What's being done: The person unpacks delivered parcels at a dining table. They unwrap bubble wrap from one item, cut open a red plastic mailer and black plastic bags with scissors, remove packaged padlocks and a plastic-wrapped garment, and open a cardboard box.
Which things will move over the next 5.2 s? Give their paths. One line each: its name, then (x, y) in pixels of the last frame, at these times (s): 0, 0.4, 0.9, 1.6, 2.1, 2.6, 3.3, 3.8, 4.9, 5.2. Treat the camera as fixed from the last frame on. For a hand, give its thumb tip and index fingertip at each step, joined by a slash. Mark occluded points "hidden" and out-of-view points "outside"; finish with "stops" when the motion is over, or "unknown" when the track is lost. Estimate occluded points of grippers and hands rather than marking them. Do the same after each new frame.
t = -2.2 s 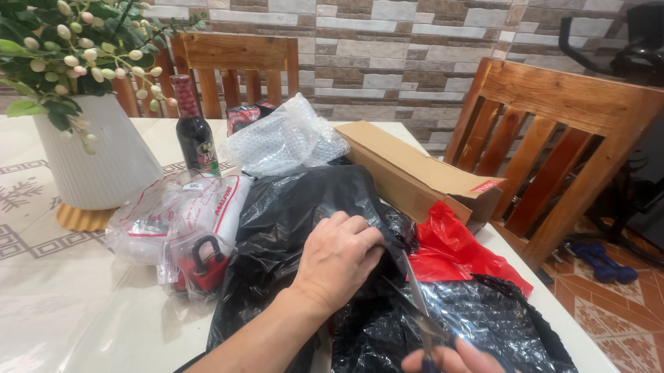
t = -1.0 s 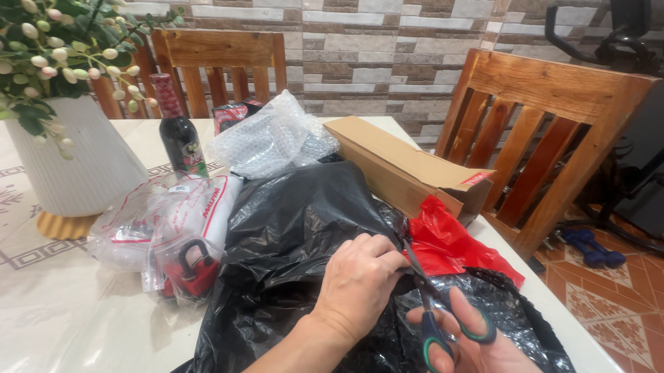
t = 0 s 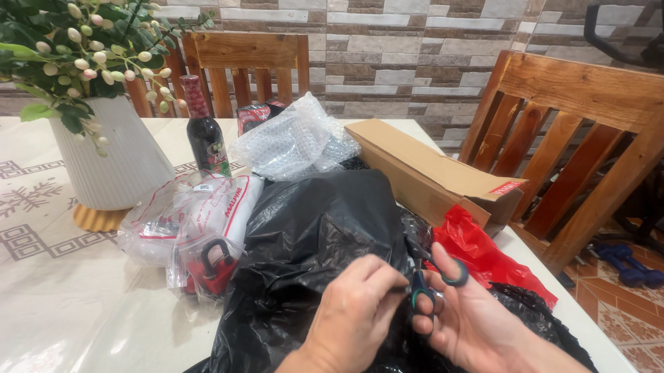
green-handled scissors: (425, 276) (435, 279) (411, 266) (425, 247) (427, 321) (442, 346) stops
black plastic mailer bag: (324, 236) (329, 234) (317, 230) (335, 240) (324, 242) (313, 251) (282, 264) (318, 284) outside outside
black garment in clear zip bag: hidden hidden hidden hidden (371, 225) (384, 234) (403, 246) (462, 238) (323, 290) (327, 264)
left hand: (402, 293)/(402, 284) (397, 244)/(384, 226) (380, 231)/(379, 229) (340, 189)/(337, 188) (319, 217)/(315, 214) (371, 277)/(322, 208) (298, 267)/(280, 242) (317, 276)/(295, 248) (294, 260)/(296, 247) (288, 215)/(295, 209)
right hand: (441, 248)/(425, 284) (431, 248)/(423, 280) (420, 237)/(403, 268) (415, 229)/(410, 246) (419, 342)/(429, 311) (371, 249)/(369, 254) (432, 207)/(427, 211) (504, 216)/(487, 211) (380, 235)/(389, 228) (363, 241)/(358, 231)

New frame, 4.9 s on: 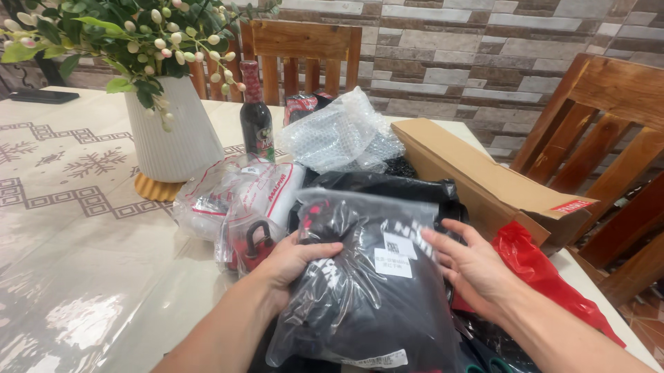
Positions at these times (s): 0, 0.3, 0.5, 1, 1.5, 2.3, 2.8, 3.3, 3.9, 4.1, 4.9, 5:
black plastic mailer bag: (389, 190) (389, 190) (389, 190) (389, 190) (389, 190) (389, 241) (407, 254) (400, 257) (427, 300) stops
black garment in clear zip bag: (365, 280) (375, 255) (369, 228) (338, 227) (256, 152) (247, 174) stops
long cardboard box: (486, 184) (486, 184) (486, 184) (486, 184) (486, 184) (486, 184) (486, 184) (496, 180) (518, 162) (544, 180) (488, 208) (484, 211)
left hand: (341, 246)/(342, 235) (344, 201)/(348, 197) (339, 194)/(326, 193) (294, 192)/(301, 195) (191, 137)/(199, 134) (314, 241)/(316, 222) (354, 251)/(367, 237) (385, 306)/(383, 292) (435, 242)/(412, 232) (445, 206)/(419, 222) (416, 175)/(411, 205) (414, 181)/(410, 210)
right hand: (428, 233)/(435, 227) (415, 236)/(406, 226) (409, 214)/(403, 207) (377, 190)/(365, 201) (298, 123)/(288, 135) (431, 293)/(457, 264) (522, 279)/(524, 264) (520, 226)/(547, 225) (505, 148)/(508, 153) (531, 163)/(533, 169) (500, 273)/(480, 233) (503, 270)/(466, 237)

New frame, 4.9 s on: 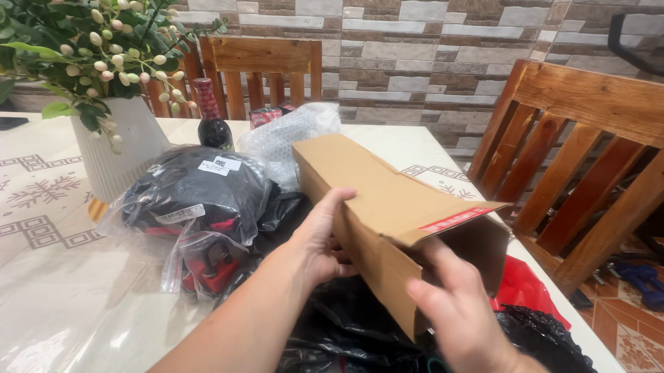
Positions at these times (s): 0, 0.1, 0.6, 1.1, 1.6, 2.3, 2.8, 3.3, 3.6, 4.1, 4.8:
long cardboard box: (392, 216) (392, 217) (396, 220) (364, 204) (386, 165) (439, 124) (402, 151) (378, 213) (371, 200) (359, 201) (338, 208)
left hand: (352, 185)/(357, 213) (350, 190)/(356, 217) (360, 189)/(342, 209) (356, 183)/(330, 175) (355, 190)/(331, 152) (330, 253)/(328, 244) (300, 240)/(322, 244) (306, 212)/(304, 224) (328, 225)/(314, 175) (314, 232)/(307, 226) (300, 272)/(292, 207)
right hand: (424, 274)/(408, 237) (430, 270)/(400, 240) (392, 214)/(380, 207) (470, 272)/(453, 264) (403, 171)/(386, 178) (434, 147)/(443, 143) (401, 167)/(432, 151) (411, 175)/(398, 202) (410, 183)/(405, 196) (389, 232)/(394, 200) (357, 276)/(362, 225)

